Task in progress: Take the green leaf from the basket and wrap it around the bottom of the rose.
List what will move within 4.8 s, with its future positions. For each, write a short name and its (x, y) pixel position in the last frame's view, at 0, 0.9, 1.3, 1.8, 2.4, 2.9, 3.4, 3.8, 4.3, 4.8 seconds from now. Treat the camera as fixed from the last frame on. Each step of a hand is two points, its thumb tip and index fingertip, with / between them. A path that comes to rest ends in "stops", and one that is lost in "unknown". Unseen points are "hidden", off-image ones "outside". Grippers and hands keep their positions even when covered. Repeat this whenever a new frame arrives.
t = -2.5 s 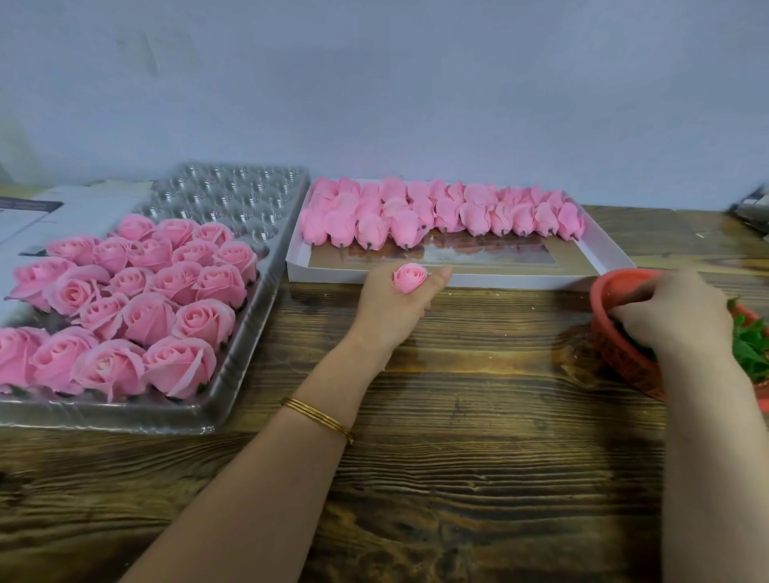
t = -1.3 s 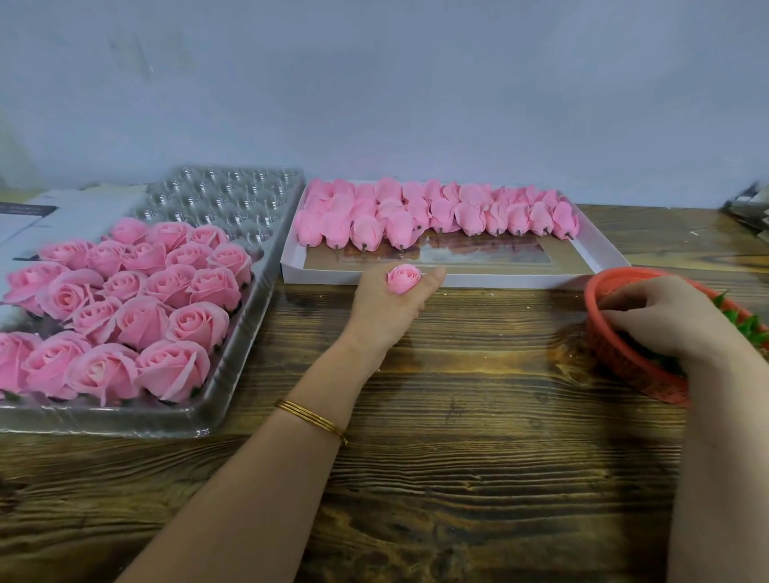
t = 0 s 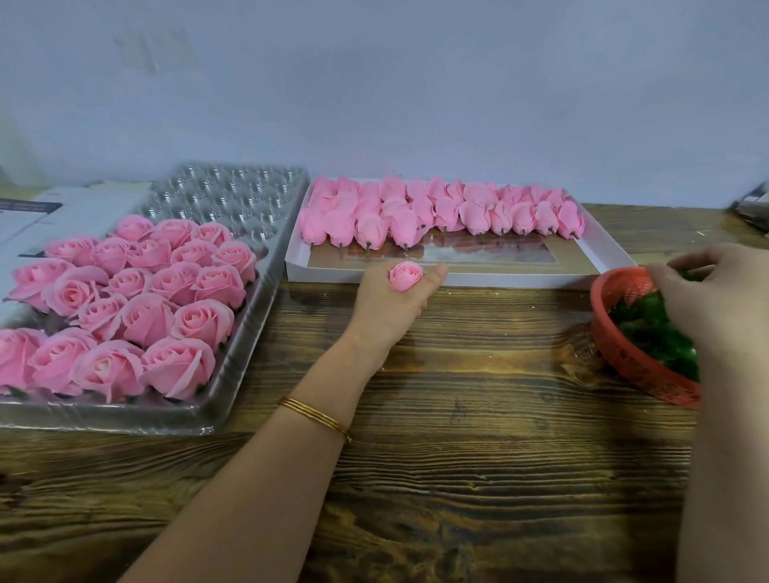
pink artificial rose: (405, 276) (404, 274) (389, 269) (395, 272) stops
green leaf calyx: hidden (512, 261) (450, 297) (425, 309) (423, 308) (420, 306) stops
left hand: (443, 265)/(427, 285) (442, 262)/(428, 287) (426, 242)/(421, 271) (418, 238)/(425, 266) (436, 239)/(446, 281) (412, 230)/(415, 273) (419, 235)/(420, 276) stops
right hand: (642, 261)/(657, 269) (516, 247)/(504, 244) (446, 295)/(444, 280) (414, 323)/(423, 305) (399, 317)/(417, 306) (401, 321)/(413, 306) (399, 320)/(411, 299) (401, 324)/(412, 295) (403, 318)/(413, 295) (404, 320)/(412, 288)

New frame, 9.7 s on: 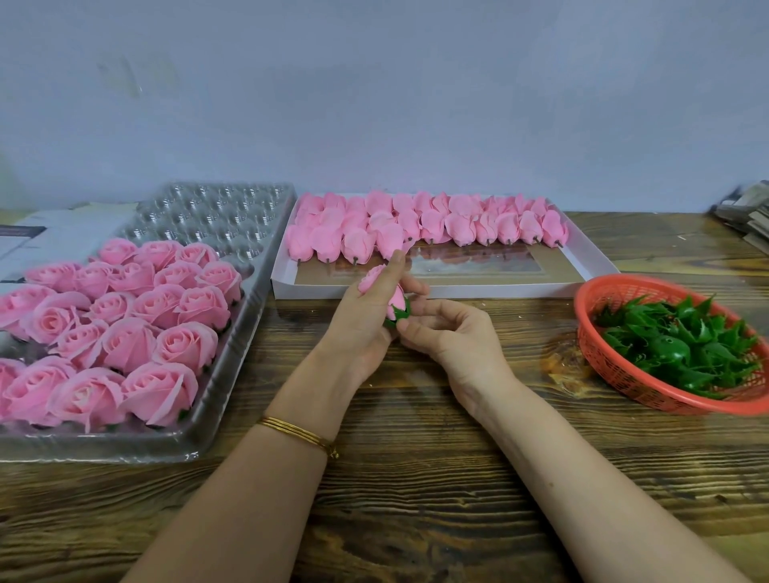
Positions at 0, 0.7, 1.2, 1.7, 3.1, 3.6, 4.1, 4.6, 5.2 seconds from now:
left hand: (404, 250)/(416, 289) (413, 252)/(429, 289) (408, 252)/(427, 283) (411, 256)/(426, 288) (406, 255)/(422, 274) (413, 256)/(435, 284) (412, 255)/(429, 280) (410, 259)/(404, 291) (414, 258)/(419, 300)
right hand: (396, 329)/(400, 310) (402, 318)/(401, 302) (400, 320)/(401, 312) (401, 324)/(399, 303) (396, 322)/(393, 321) (394, 333)/(402, 315) (389, 333)/(403, 316) (389, 337)/(392, 324) (391, 330)/(397, 316)

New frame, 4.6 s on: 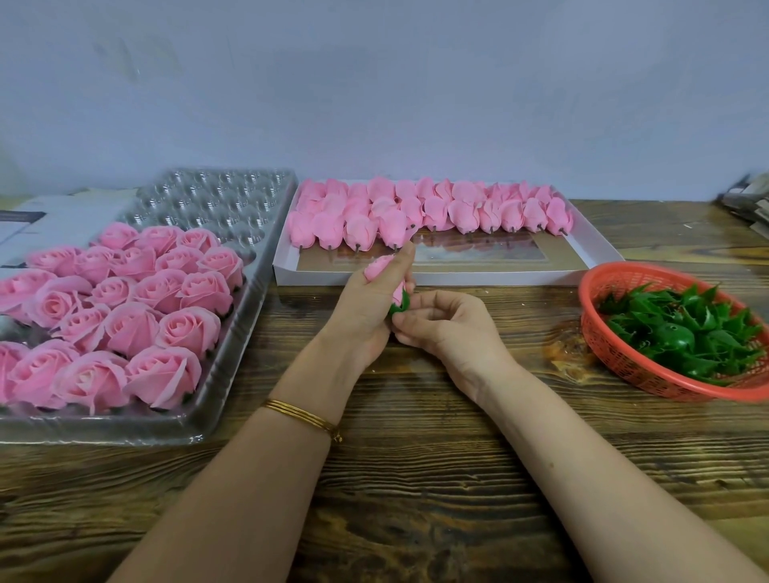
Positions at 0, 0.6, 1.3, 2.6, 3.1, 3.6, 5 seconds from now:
green leaf calyx: (400, 304) (402, 300) (414, 296) (401, 298) (407, 292) (409, 293) hidden
left hand: (413, 245)/(407, 277) (418, 244)/(423, 286) (425, 249)/(444, 275) (418, 243)/(418, 279) (415, 242)/(428, 282) (419, 247)/(438, 281) (424, 271)/(415, 295)
right hand: (392, 323)/(394, 310) (394, 317)/(400, 303) (399, 308)/(395, 297) (399, 300)/(392, 300) (399, 305)/(391, 296) (399, 308)/(404, 293) (422, 289)/(425, 286)

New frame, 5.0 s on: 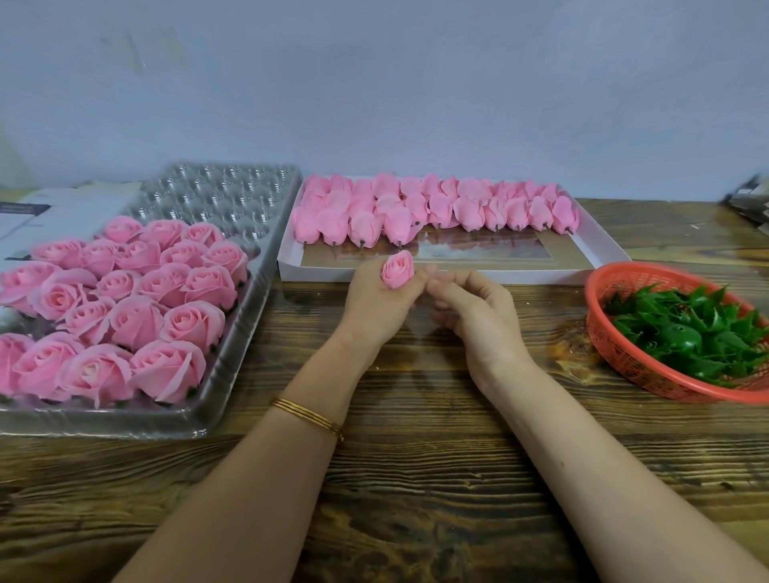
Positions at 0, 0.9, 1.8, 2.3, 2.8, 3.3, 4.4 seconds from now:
pink artificial rose: (398, 269) (422, 289) (428, 299) (434, 293) (429, 292) stops
left hand: (429, 268)/(419, 292) (461, 296)/(458, 285) (463, 318)/(467, 309) (448, 328)/(453, 320) (441, 318)/(446, 316) (456, 316)/(462, 304) (453, 316)/(453, 306)
right hand: (427, 286)/(430, 283) (405, 289)/(416, 280) (419, 281)/(414, 269) (410, 292)/(394, 274) (404, 290)/(398, 254) (447, 257)/(437, 250) (405, 301)/(407, 269)

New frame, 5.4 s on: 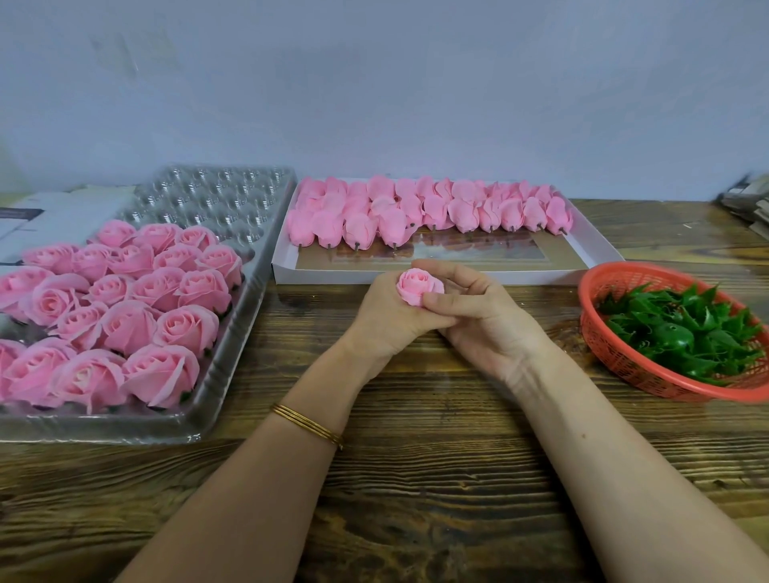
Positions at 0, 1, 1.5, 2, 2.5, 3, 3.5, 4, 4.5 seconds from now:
pink artificial rose: (419, 287) (430, 297) (423, 290) (423, 293) (435, 305) (434, 302) (431, 298) stops
left hand: (461, 324)/(457, 308) (465, 343)/(457, 315) (461, 331)/(448, 318) (459, 334)/(451, 318) (469, 348)/(457, 326) (466, 347)/(458, 307) (468, 345)/(452, 323) (466, 348)/(462, 303) (461, 345)/(454, 318)
right hand: (422, 302)/(410, 268) (430, 280)/(407, 285) (442, 265)/(407, 270) (426, 287)/(413, 272) (440, 287)/(428, 286) (433, 273)/(412, 292) (442, 263)/(421, 271) (432, 270)/(412, 288) (431, 262)/(407, 267)

